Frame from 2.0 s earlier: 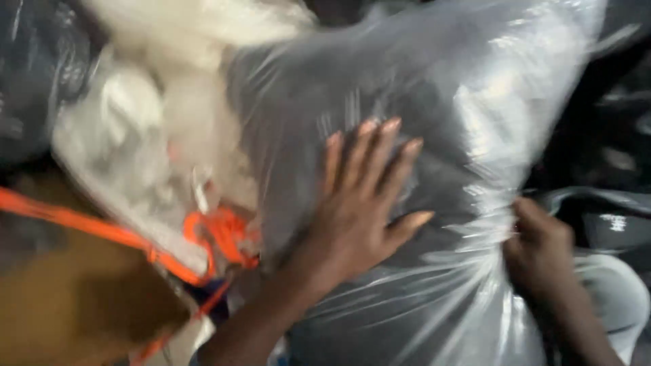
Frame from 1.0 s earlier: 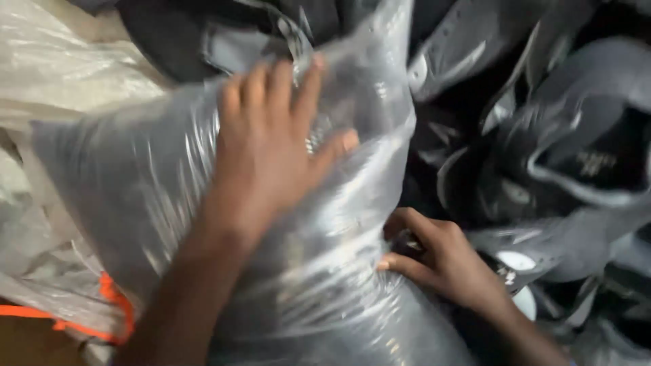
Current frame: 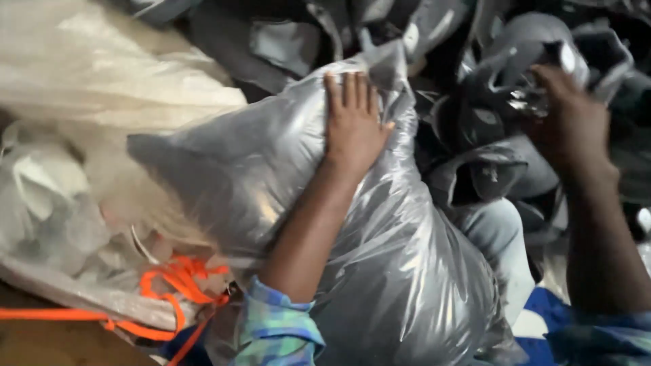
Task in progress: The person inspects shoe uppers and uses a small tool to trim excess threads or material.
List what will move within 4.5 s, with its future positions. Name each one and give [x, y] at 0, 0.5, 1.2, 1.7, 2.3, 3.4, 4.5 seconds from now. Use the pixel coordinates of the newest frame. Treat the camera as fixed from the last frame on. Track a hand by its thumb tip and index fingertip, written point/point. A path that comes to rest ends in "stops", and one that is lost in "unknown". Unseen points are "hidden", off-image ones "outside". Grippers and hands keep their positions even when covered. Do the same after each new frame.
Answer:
stuffed clear plastic bag: [346, 224] [313, 324] [268, 200] stops
grey shoe upper: hidden hidden [277, 241] [248, 256] [189, 296] [340, 206] [302, 171]
small metal thread snips: [524, 102] [478, 126] [397, 169] [311, 182] [301, 191] [405, 177] [316, 219]
left hand: [390, 121]/[368, 81] [233, 123]/[263, 109] [219, 272]/[171, 234] [211, 301]/[160, 267] [141, 309]/[112, 302] [198, 203]/[126, 173] [290, 235]/[281, 228]

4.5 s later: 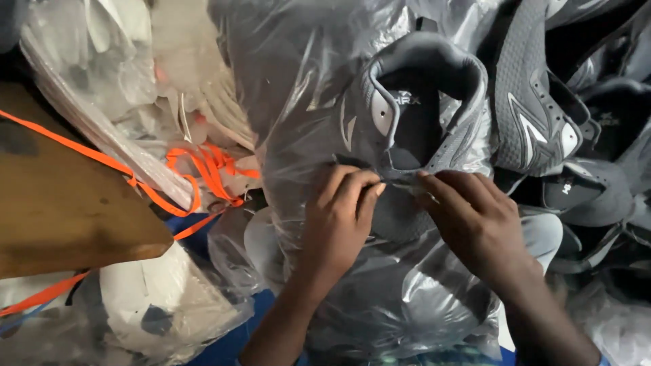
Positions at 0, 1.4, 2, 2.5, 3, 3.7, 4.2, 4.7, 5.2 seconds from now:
grey shoe upper: [417, 132] [424, 135] [427, 138] [428, 141] [433, 116] [439, 123] [419, 160] [539, 34] outside
small metal thread snips: [412, 186] [486, 168] [494, 158] [518, 164] [385, 204] [378, 195] [551, 153] outside [545, 120]
left hand: [380, 187]/[374, 176] [392, 176]/[335, 96] [370, 189]/[354, 190] [355, 186]/[352, 183] [366, 188]/[357, 191] [366, 202]/[360, 209] [298, 164]/[184, 126] [431, 36]/outside [508, 48]/outside
right hand: [428, 202]/[426, 170] [467, 177]/[484, 132] [468, 160]/[487, 123] [477, 176]/[532, 121] [383, 216]/[387, 187] [387, 209]/[391, 184] [505, 158]/[535, 123] [557, 101]/[585, 73] [517, 131]/[534, 85]

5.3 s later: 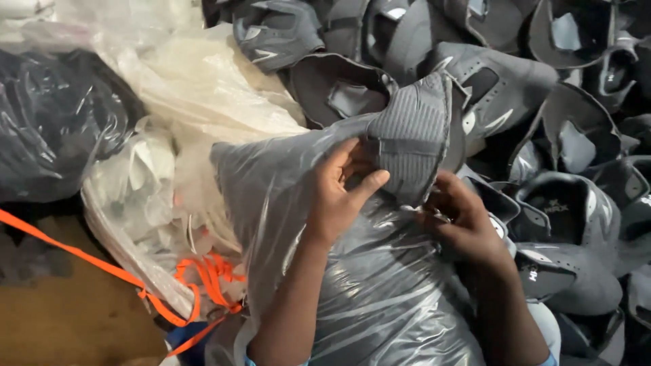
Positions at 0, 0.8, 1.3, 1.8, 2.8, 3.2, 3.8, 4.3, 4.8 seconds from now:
grey shoe upper: [417, 137] [413, 149] [340, 214] [343, 207] [346, 207] [350, 206] [351, 198] [346, 195] [355, 205]
small metal thread snips: [432, 211] [430, 214] [411, 226] [411, 220] [386, 229] [367, 240] [362, 236] [340, 248] [319, 245]
left hand: [385, 174]/[372, 137] [362, 159]/[358, 127] [278, 151]/[279, 141] [369, 216]/[364, 205] [110, 264]/[86, 255] [328, 247]/[310, 234] [297, 256]/[263, 242] [303, 260]/[305, 262] [322, 278]/[322, 281]
right hand: [429, 221]/[424, 178] [426, 226]/[412, 196] [417, 241]/[403, 199] [398, 242]/[402, 197] [384, 243]/[387, 221] [372, 255]/[369, 228] [367, 251]/[361, 226] [352, 256]/[341, 232] [336, 264]/[328, 240]

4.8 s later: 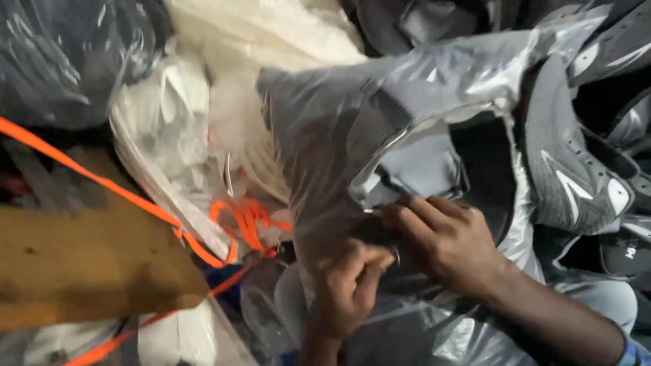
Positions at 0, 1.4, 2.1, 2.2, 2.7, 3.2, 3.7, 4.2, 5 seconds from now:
grey shoe upper: [432, 163] [432, 163] [428, 157] [430, 148] [428, 151] [407, 153] [412, 148] [410, 149] [430, 149]
small metal thread snips: [378, 210] [571, 149] [482, 189] [482, 187] [485, 174] [466, 193] [463, 193] [471, 198] [506, 183]
left hand: [380, 249]/[379, 252] [262, 211]/[226, 210] [362, 157]/[392, 146] [372, 171]/[409, 162] [403, 220]/[397, 147] [398, 215]/[349, 151] [403, 215]/[345, 152] [399, 214]/[372, 162] [377, 190]/[388, 127]
right hand: [397, 234]/[391, 206] [541, 159]/[564, 115] [463, 193]/[457, 165] [461, 196]/[454, 163] [475, 195]/[476, 144] [467, 206]/[461, 166] [458, 209]/[461, 180] [473, 210]/[474, 184] [481, 193]/[500, 140]

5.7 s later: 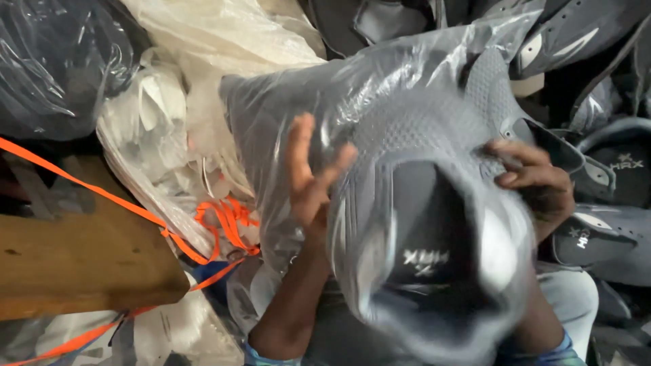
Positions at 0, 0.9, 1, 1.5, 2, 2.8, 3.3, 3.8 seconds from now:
grey shoe upper: [427, 219] [371, 190] [382, 166] [377, 164] [386, 162] hidden hidden hidden
left hand: [326, 160]/[323, 123] [270, 167]/[312, 140] [278, 164]/[315, 140] [303, 157]/[317, 136] [304, 152]/[324, 132] [384, 183]/[406, 147] [417, 186]/[427, 159] [427, 184]/[436, 160]
right hand: [482, 178]/[504, 164] [473, 179]/[464, 174] [476, 157]/[461, 155] [470, 175]/[462, 158] [472, 171]/[470, 138] unknown

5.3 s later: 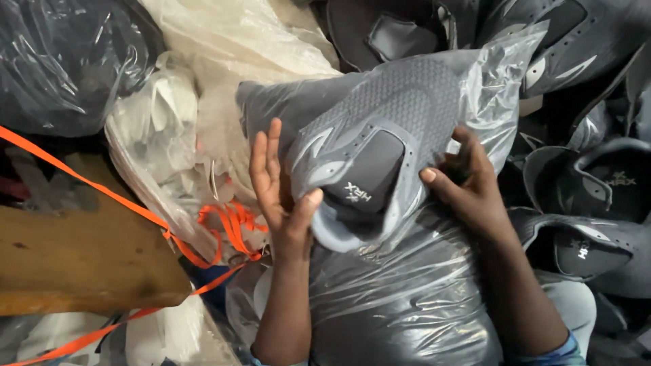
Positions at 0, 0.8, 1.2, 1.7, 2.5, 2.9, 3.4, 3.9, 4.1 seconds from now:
grey shoe upper: [376, 153] [402, 152] [413, 224] [389, 135] [406, 143] [413, 143] [413, 142] [426, 159] [412, 153]
small metal thread snips: [453, 163] [505, 147] [510, 164] [481, 170] [521, 156] [434, 192] [427, 187] [500, 149] [497, 168]
left hand: [317, 196]/[258, 133] [330, 208]/[337, 144] [355, 221]/[344, 147] [401, 203]/[414, 195] [406, 179]/[397, 173] [403, 178]/[399, 177] [360, 170]/[354, 163] [409, 182]/[352, 126] [379, 169]/[342, 128]
right hand: [431, 169]/[450, 133] [459, 154]/[485, 107] [472, 182]/[463, 149] [447, 168]/[465, 124] [508, 162]/[508, 135] [429, 206]/[442, 182] [424, 198]/[434, 182] [500, 156]/[508, 138] [509, 155]/[514, 136]

